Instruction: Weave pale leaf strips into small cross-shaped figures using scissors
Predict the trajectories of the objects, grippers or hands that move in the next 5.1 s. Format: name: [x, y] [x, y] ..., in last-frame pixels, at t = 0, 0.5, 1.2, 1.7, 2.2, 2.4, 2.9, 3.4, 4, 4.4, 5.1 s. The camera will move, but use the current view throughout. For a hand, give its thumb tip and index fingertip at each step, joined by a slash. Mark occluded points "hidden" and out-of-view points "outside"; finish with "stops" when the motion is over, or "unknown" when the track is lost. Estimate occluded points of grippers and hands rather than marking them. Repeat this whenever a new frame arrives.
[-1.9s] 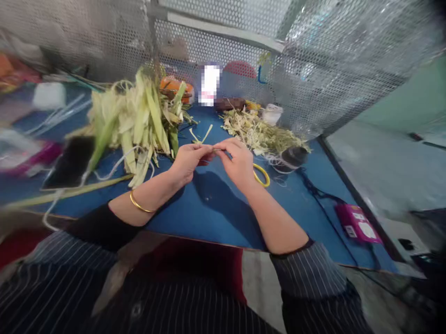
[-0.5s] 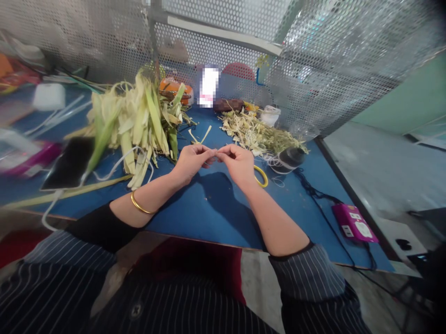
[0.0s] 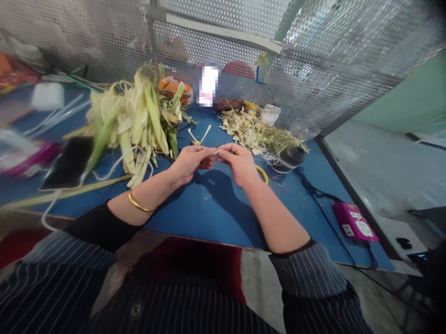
pale leaf-strip cross figure: [200, 143] [200, 143] [200, 143] [200, 143] [200, 143] [200, 143] [200, 143] [198, 143] [205, 144] [212, 151] [214, 153]
small rolled leaf piece: [216, 152] [217, 156] [214, 152] [214, 150] [216, 150] [216, 150] [214, 153] [225, 146] [221, 147] [215, 153] hidden
left hand: [219, 150]/[215, 156] [220, 154]/[217, 159] [218, 150]/[214, 156] [216, 146]/[215, 154] [217, 145]/[217, 156] [218, 148]/[216, 154] [216, 153]/[213, 156] [198, 141]/[193, 139] [207, 146]/[206, 142] [214, 149]/[214, 148] [216, 149]/[220, 153]
right hand: [219, 152]/[219, 151] [218, 156]/[220, 154] [215, 153]/[215, 152] [218, 151]/[216, 153] [218, 151]/[217, 151] [220, 149]/[216, 149] [214, 154]/[214, 154] [227, 147]/[227, 150] [225, 147]/[224, 150] [218, 154]/[218, 156] [219, 154]/[220, 154]

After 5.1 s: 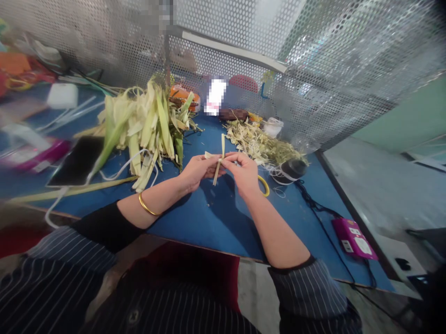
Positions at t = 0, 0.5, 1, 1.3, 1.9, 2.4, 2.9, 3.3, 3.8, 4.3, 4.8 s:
left hand: [222, 157]/[225, 161] [226, 161]/[227, 162] [219, 154]/[221, 157] [222, 157]/[220, 160] [225, 160]/[224, 164] [225, 161]/[223, 162] [226, 162]/[221, 159] [227, 165]/[222, 162] [227, 163]/[223, 160] [226, 163]/[223, 160] [222, 159]/[219, 161]
right hand: [224, 162]/[225, 162] [225, 161]/[228, 162] [225, 162]/[218, 160] [219, 169]/[213, 170] [228, 159]/[230, 161] [229, 158]/[232, 162] [228, 158]/[231, 161] [227, 161]/[233, 162] [228, 158]/[235, 161] [229, 157]/[235, 160] [226, 159]/[233, 143]

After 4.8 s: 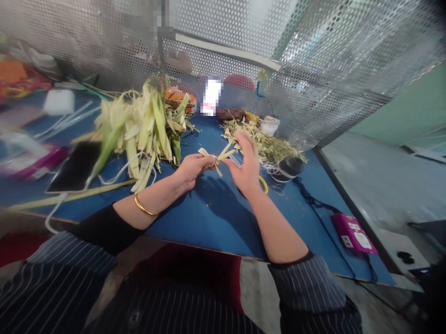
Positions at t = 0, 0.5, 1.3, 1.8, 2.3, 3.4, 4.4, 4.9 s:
pale leaf-strip cross figure: [217, 161] [217, 170] [217, 169] [212, 156] [215, 160] [214, 167] [209, 159] [211, 159]
red and yellow scissors: [263, 184] [263, 184] [263, 184] [263, 184] [263, 184] [249, 177] [250, 195] [250, 187]
thin white thread: hidden hidden hidden hidden hidden [228, 175] [222, 163] [224, 163]
left hand: [219, 159]/[216, 161] [220, 166]/[219, 168] [221, 165]/[220, 170] [215, 155]/[214, 159] [217, 158]/[218, 163] [218, 164]/[217, 167] [211, 155]/[211, 157] [212, 156]/[212, 160]
right hand: [223, 159]/[229, 143] [223, 165]/[222, 169] [224, 164]/[221, 168] [261, 161]/[259, 159] [261, 160]/[257, 160] [237, 191]/[234, 180] [258, 194]/[244, 194] [244, 186]/[243, 185]

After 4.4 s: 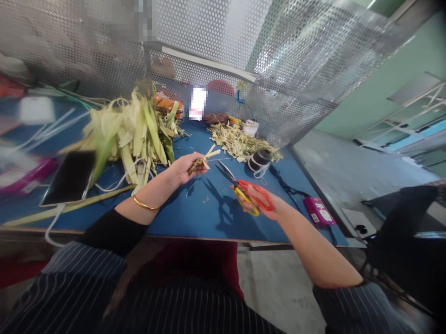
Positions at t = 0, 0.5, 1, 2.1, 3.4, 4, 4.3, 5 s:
pale leaf-strip cross figure: [203, 161] [205, 161] [210, 160] [206, 159] [206, 157] [208, 163] [217, 178] [213, 162]
thin white thread: [215, 164] [216, 164] [218, 160] [220, 162] [216, 165] [210, 167] [223, 171] [220, 165]
left hand: [205, 158]/[205, 160] [206, 158]/[206, 162] [212, 158]/[213, 164] [207, 157]/[208, 162] [210, 157]/[208, 157] [211, 165]/[210, 165] [220, 179]/[219, 181] [217, 162]/[215, 160]
right hand: [247, 187]/[235, 189] [235, 182]/[233, 182] [224, 166]/[220, 160] [236, 150]/[232, 155] [220, 174]/[216, 178] [216, 173]/[215, 178] [229, 162]/[228, 168] [217, 171]/[218, 174]

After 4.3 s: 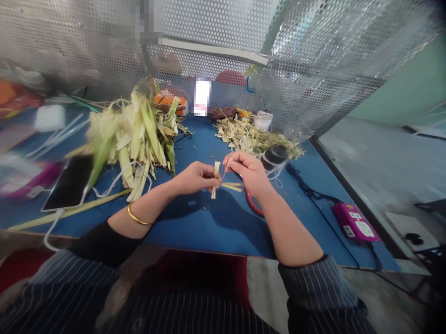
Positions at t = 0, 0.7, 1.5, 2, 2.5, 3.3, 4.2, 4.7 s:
pale leaf-strip cross figure: [217, 182] [212, 164] [208, 165] [217, 186] [210, 163] [212, 165] [208, 196] [207, 195]
thin white thread: [223, 174] [221, 166] [208, 173] [222, 176] [221, 165] [215, 170] [212, 182] [213, 178]
left hand: [221, 183]/[220, 185] [216, 163]/[215, 161] [211, 166]/[210, 167] [222, 191]/[221, 186] [214, 164]/[213, 162] [207, 172]/[207, 173] [200, 184]/[204, 187] [214, 185]/[209, 189]
right hand: [229, 163]/[229, 170] [218, 173]/[221, 176] [213, 176]/[211, 182] [226, 165]/[226, 169] [216, 176]/[218, 180] [222, 167]/[222, 173] [218, 182]/[216, 186] [218, 182]/[218, 186]

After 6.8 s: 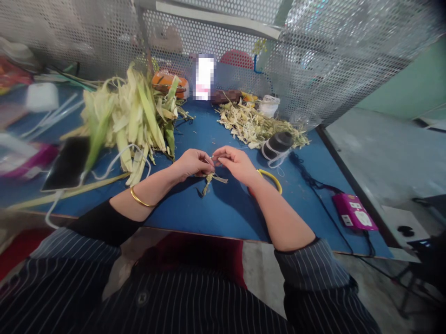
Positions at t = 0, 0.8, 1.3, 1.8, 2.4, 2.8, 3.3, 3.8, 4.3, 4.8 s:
pale leaf-strip cross figure: [210, 177] [209, 173] [213, 170] [211, 166] [209, 166] [213, 167] [216, 166] [213, 171] stops
left hand: [215, 170]/[213, 168] [211, 163]/[208, 164] [214, 160]/[212, 163] [209, 159]/[210, 162] [205, 161]/[202, 160] [209, 157]/[205, 158] [217, 154]/[210, 156] [216, 160]/[210, 163] [216, 162]/[212, 165] [215, 164]/[211, 161]
right hand: [220, 161]/[214, 157] [217, 167]/[212, 163] [217, 165]/[212, 162] [218, 160]/[219, 163] [229, 164]/[229, 169] [223, 153]/[223, 159] [220, 154]/[223, 160] [219, 161]/[222, 166] [219, 157]/[220, 162] [218, 156]/[219, 163]

